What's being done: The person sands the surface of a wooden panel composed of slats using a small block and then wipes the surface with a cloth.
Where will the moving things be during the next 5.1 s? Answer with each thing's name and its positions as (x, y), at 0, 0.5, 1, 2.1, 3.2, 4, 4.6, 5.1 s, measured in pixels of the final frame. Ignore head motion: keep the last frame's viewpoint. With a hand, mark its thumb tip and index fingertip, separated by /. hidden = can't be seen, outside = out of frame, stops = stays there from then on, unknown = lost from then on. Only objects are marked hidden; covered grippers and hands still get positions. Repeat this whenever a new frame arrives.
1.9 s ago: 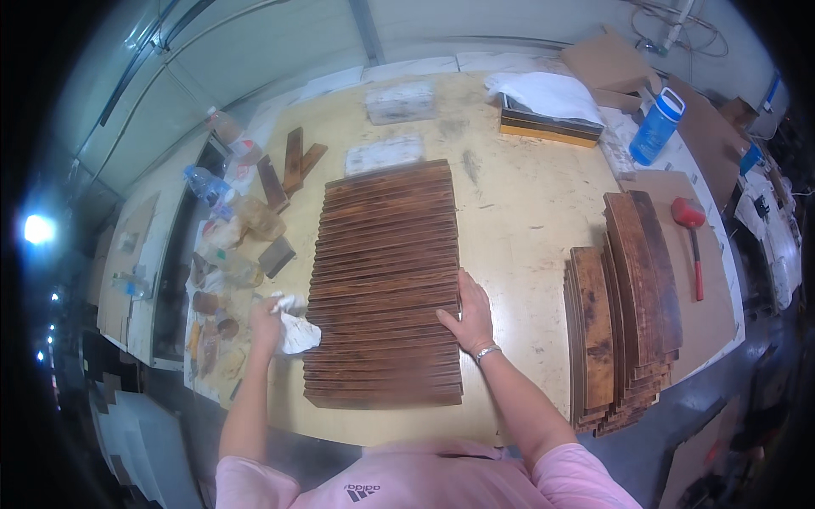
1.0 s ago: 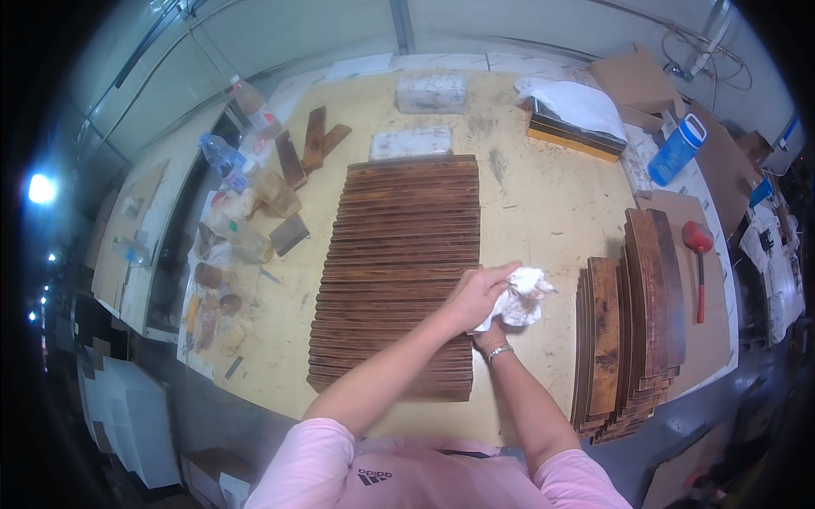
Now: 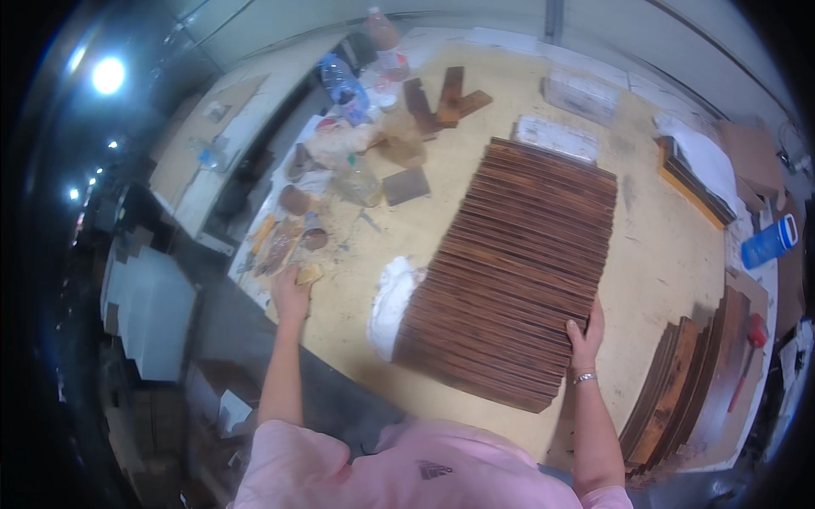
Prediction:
white cloth: (392, 305) (392, 305) (392, 305) (392, 305) (551, 268) (581, 294) (519, 274) (543, 285)
small yellow sanding block: (308, 274) (500, 243) (482, 248) (531, 264) (357, 237) stops
left hand: (300, 281)/(299, 267) (464, 256)/(476, 234) (453, 252)/(463, 239) (501, 259)/(515, 255) (531, 276)/(541, 270) (569, 286)/(573, 285) (498, 266)/(508, 264) (518, 290)/(528, 274)
right hand: (568, 323)/(591, 289) (560, 323)/(591, 288) (554, 322)/(591, 288) stops

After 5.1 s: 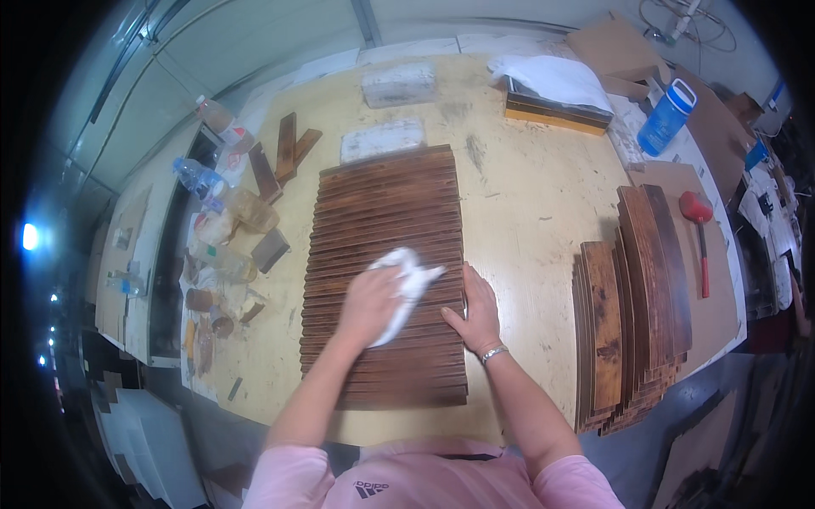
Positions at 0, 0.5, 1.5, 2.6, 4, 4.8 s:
white cloth: (404, 288) (416, 280) (273, 320) (274, 343) stops
small yellow sanding block: (252, 309) (252, 309) (252, 309) (252, 309) (352, 283) (350, 290)
left hand: (396, 299)/(398, 281) (410, 300)/(421, 283) (280, 334)/(280, 326) (341, 289)/(338, 287) (344, 293)/(347, 281) (341, 301)/(342, 288)

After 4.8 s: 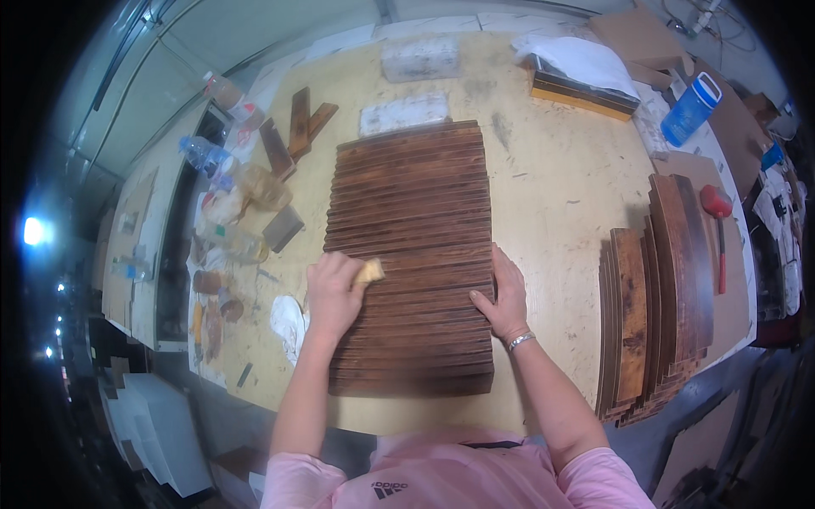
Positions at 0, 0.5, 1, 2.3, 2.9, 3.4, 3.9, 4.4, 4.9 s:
small yellow sanding block: (371, 271) (432, 266) (380, 261) (336, 275) (306, 303) (410, 326) (432, 303) (480, 299) (467, 292)
left hand: (360, 282)/(362, 268) (420, 276)/(429, 258) (370, 270)/(375, 255) (319, 285)/(321, 273) (308, 312)/(306, 296) (402, 328)/(404, 311) (425, 306)/(433, 295) (460, 295)/(467, 284) (452, 292)/(457, 278)
right hand: (471, 293)/(496, 245) (470, 293)/(493, 244) (472, 292)/(495, 245) (474, 291)/(496, 245) (475, 289)/(493, 243) (479, 348)/(507, 286) (462, 377)/(494, 314) (464, 378)/(494, 315) (470, 378)/(498, 317)

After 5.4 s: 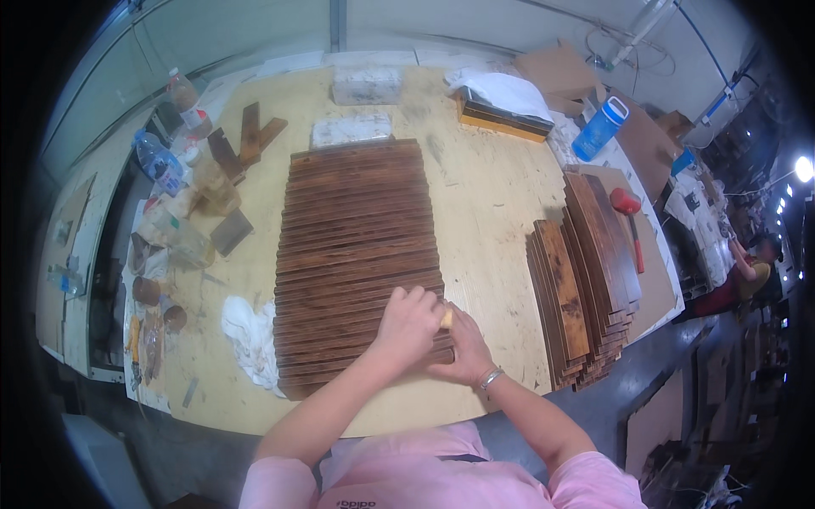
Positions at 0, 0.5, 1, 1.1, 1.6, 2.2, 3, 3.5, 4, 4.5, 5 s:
white cloth: (252, 341) (252, 341) (257, 337) (258, 342) (485, 321) (505, 302) (407, 308) (433, 313) (430, 314) (420, 324) (363, 347)
small yellow sanding block: (446, 318) (263, 275) (188, 345) stops
left hand: (426, 314)/(434, 305) (269, 295)/(260, 274) (264, 352)/(253, 328) (264, 350)/(253, 331) (473, 341)/(472, 319) (469, 323)/(482, 301) (379, 338)/(396, 314) (399, 347)/(418, 330) (392, 345)/(407, 332) (373, 349)/(391, 339) (339, 376)/(355, 367)
right hand: (428, 367)/(445, 305) (433, 367)/(445, 303) (435, 369)/(448, 304) (431, 368)/(443, 301) (429, 358)/(436, 313) (424, 370)/(427, 328) (416, 373)/(435, 300) (415, 373)/(434, 301) (417, 368)/(437, 298) stops

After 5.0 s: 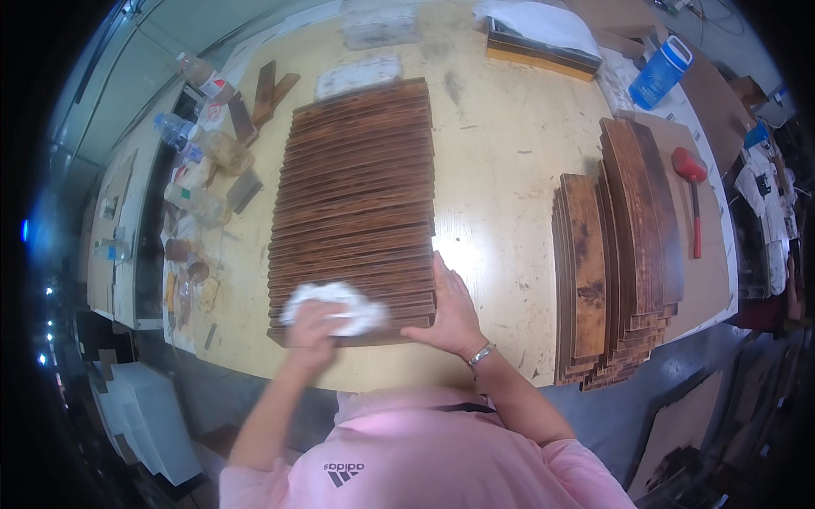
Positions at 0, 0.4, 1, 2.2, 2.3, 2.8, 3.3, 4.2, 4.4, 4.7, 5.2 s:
white cloth: (336, 309) (279, 338) (269, 318) (369, 268) (306, 272) (286, 191) (411, 101) (338, 108) (407, 93) (274, 137) (329, 109)
left hand: (328, 331)/(342, 323) (269, 322)/(270, 314) (268, 334)/(271, 321) (361, 295)/(363, 279) (313, 298)/(316, 284) (280, 201)/(281, 187) (402, 115)/(411, 104) (353, 125)/(360, 107) (416, 113)/(423, 96) (278, 132)/(283, 126) (328, 127)/(329, 110)
right hand: (404, 330)/(437, 255) (410, 334)/(439, 255) (413, 332)/(441, 253) (419, 332)/(436, 254) (419, 332)/(438, 253) (432, 201)/(452, 169) (434, 100)/(426, 98) (434, 106)/(433, 99) stops

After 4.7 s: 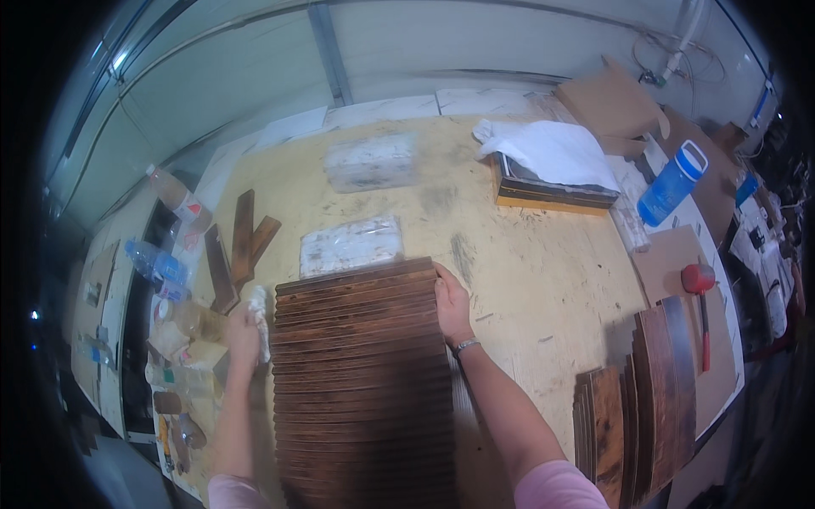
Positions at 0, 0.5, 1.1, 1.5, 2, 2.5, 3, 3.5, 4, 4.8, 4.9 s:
white cloth: (259, 318) (319, 287) (323, 319) (335, 344) (395, 350) (349, 373) (346, 373) (299, 369) (277, 365) (281, 333) (260, 371)
left hand: (262, 308)/(266, 297) (319, 306)/(319, 283) (326, 348)/(332, 325) (376, 368)/(366, 336) (344, 383)/(350, 365) (369, 394)/(387, 385) (357, 395)/(380, 387) (293, 392)/(309, 382) (273, 343)/(283, 335) (278, 352)/(280, 339) (259, 377)/(259, 367)
right hand: (437, 279)/(431, 265) (443, 277)/(437, 264) (447, 275)/(442, 261) (440, 294)/(440, 280) (450, 346)/(461, 322) (438, 382)/(453, 350) (440, 381)/(451, 350) (438, 379)/(452, 348) (420, 327)/(443, 296) (419, 324)/(441, 294) (414, 325)/(436, 295)

